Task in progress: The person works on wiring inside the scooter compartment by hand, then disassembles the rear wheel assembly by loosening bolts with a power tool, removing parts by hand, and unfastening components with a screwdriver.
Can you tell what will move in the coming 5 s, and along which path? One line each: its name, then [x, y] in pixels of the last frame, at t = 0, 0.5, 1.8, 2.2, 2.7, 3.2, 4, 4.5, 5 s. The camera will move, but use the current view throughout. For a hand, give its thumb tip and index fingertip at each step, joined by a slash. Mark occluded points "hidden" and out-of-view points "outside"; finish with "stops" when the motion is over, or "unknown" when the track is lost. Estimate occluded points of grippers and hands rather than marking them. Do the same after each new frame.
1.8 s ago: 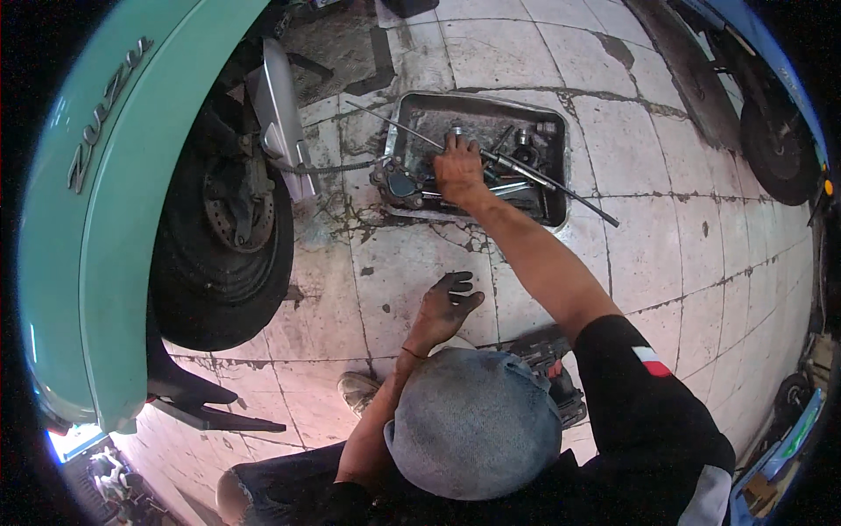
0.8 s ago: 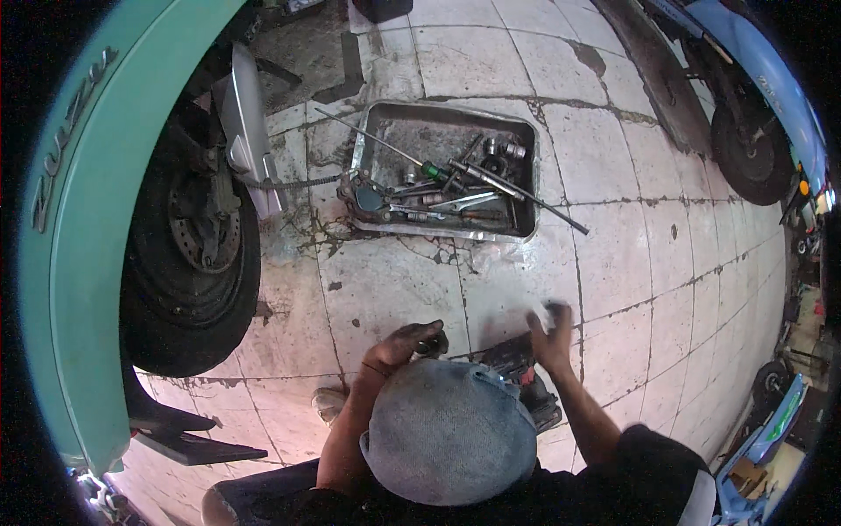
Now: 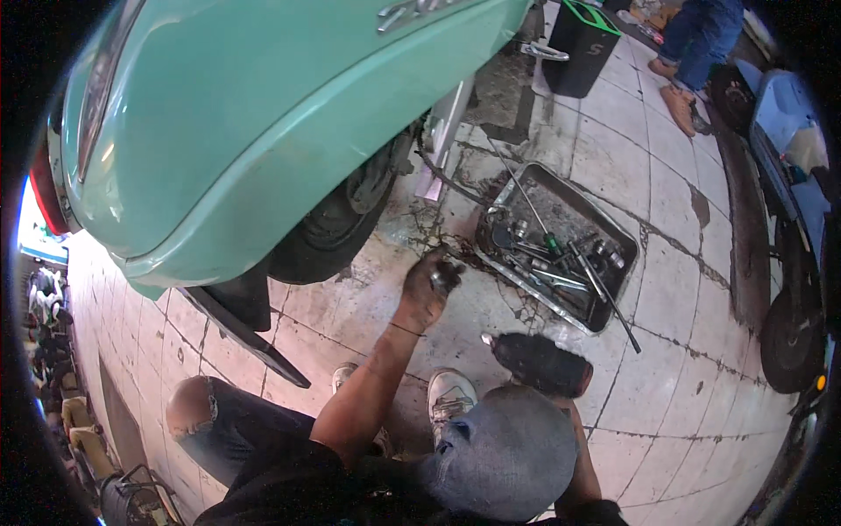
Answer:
black cordless impact wrench: [541, 366] [481, 310] [471, 221] [466, 225] [463, 227] [469, 228] stops
short chrome socket: [447, 274] [422, 255] hidden hidden hidden hidden hidden hidden hidden
left hand: [433, 251]/[443, 246] [420, 223]/[426, 224] [413, 171]/[417, 169] [415, 172]/[418, 170] [411, 169]/[410, 162] [417, 170]/[418, 168] stops
right hand: [515, 377]/[513, 365] [456, 320]/[462, 308] [451, 228]/[456, 218] [451, 224]/[452, 223] [449, 219]/[449, 221] [457, 216]/[449, 218] [454, 223]/[442, 221] stops

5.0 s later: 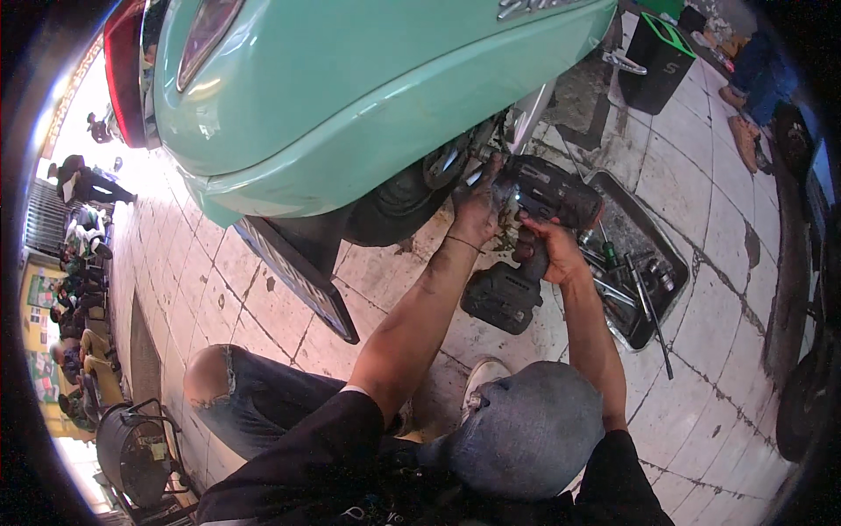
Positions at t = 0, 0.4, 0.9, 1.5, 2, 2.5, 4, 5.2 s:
black cordless impact wrench: [539, 224] [536, 224] [543, 224] [539, 224] [539, 222] [539, 223] [563, 290] [536, 349]
left hand: [494, 163]/[498, 158] [494, 160]/[500, 160] [497, 160]/[501, 159] [499, 160]/[504, 160] [496, 163]/[502, 164] [496, 159]/[502, 162] [485, 158]/[492, 155] [515, 350]/[503, 309]
right hand: [525, 218]/[514, 214] [522, 215]/[517, 215] [524, 210]/[522, 214] [520, 220]/[513, 213] [519, 218]/[520, 214] [521, 219]/[518, 211] [545, 304]/[546, 293] [544, 277]/[578, 264]

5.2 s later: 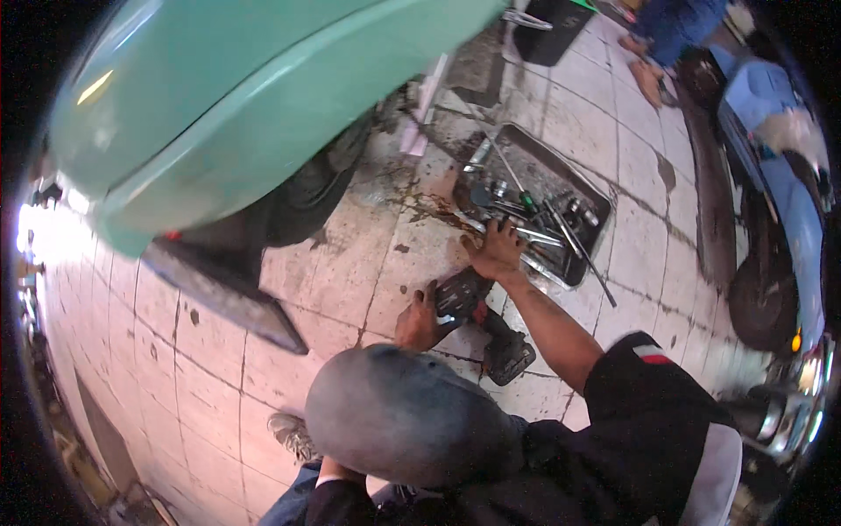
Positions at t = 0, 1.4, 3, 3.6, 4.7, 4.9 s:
black cordless impact wrench: [476, 310] [172, 305] [164, 178] stops
rectangular metal tool tray: [536, 205] [369, 317] [281, 296] stops
long green-handled screwdriver: [515, 179] hidden [146, 187] [128, 119] [121, 102] [124, 100]
left hand: [456, 317]/[432, 280] [168, 319]/[159, 322] [204, 246]/[231, 231] [181, 147]/[189, 149] [168, 103]/[180, 107] [165, 99]/[177, 96]
right hand: [465, 238]/[497, 219] [324, 319]/[358, 305] [242, 247]/[255, 250] [262, 96]/[274, 99] [199, 105]/[210, 97] [205, 105]/[213, 102]

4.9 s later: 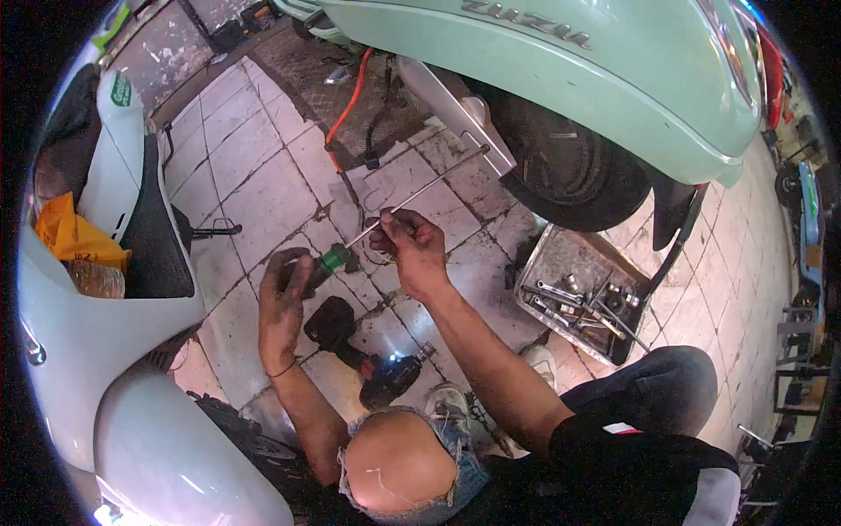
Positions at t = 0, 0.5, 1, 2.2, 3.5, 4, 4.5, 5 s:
long green-handled screwdriver: [378, 224] [394, 201] [391, 192] [390, 204] [413, 223] [407, 219] [405, 213] [405, 208]
left hand: [311, 255]/[307, 251] [354, 243]/[339, 225] [336, 228]/[340, 222] [378, 211]/[377, 206] [397, 241]/[384, 240] [394, 228]/[399, 220] [391, 222]/[397, 212] [392, 220]/[393, 211]
right hand: [386, 216]/[383, 211] [381, 199]/[373, 205] [399, 180]/[384, 184] [463, 155]/[456, 156] [463, 194]/[454, 191] [464, 162]/[468, 157] [468, 161]/[469, 157] [470, 160]/[463, 152]

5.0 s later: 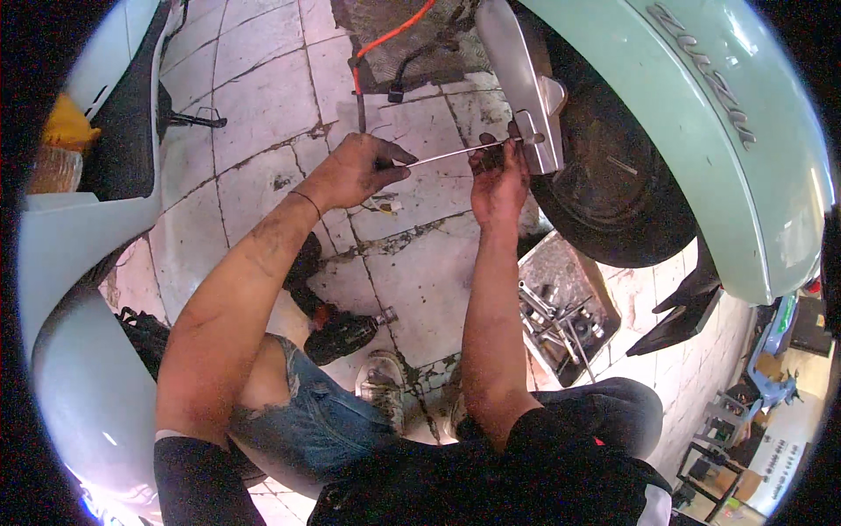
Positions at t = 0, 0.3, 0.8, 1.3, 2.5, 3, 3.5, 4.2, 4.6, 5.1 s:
long green-handled screwdriver: [420, 162] [414, 162] [410, 161] [415, 161] [419, 167] [386, 173] [378, 171] [379, 166] [372, 173] [343, 160]
left hand: [402, 172]/[407, 161] [401, 171]/[404, 158] [402, 168]/[393, 158] [406, 169]/[398, 160] [414, 175]/[405, 167] [338, 211]/[322, 211] [326, 197]/[321, 198] [330, 170]/[329, 182] [319, 176]/[327, 183] [275, 163]/[286, 176]
right hand: [511, 139]/[504, 127] [508, 142]/[506, 127] [510, 140]/[499, 129] [517, 138]/[511, 130] [507, 144]/[501, 135] [464, 145]/[452, 135] [455, 140]/[441, 131] [444, 148]/[429, 136] [431, 153]/[415, 139] [398, 147]/[395, 149]

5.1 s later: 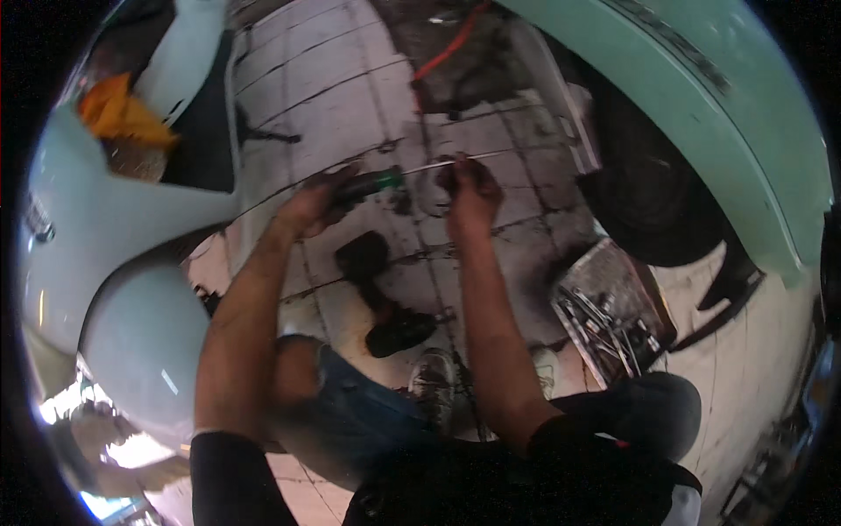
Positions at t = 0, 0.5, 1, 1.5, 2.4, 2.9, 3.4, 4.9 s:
long green-handled screwdriver: [415, 170] [443, 174] [442, 173] [429, 171] [448, 181] [476, 180] [477, 177] [469, 213]
left hand: [356, 169]/[367, 181] [373, 172]/[378, 195] [381, 167]/[380, 188] [394, 173]/[387, 180] [446, 193]/[438, 182] [458, 184]/[449, 182] [466, 182]/[455, 181] [439, 216]/[438, 213]
right hand: [463, 159]/[460, 161] [464, 157]/[451, 156] [470, 160]/[459, 161] [461, 160]/[457, 160] [493, 153]/[490, 156] [585, 153]/[570, 148] [580, 152]/[566, 147] [595, 271]/[586, 261]

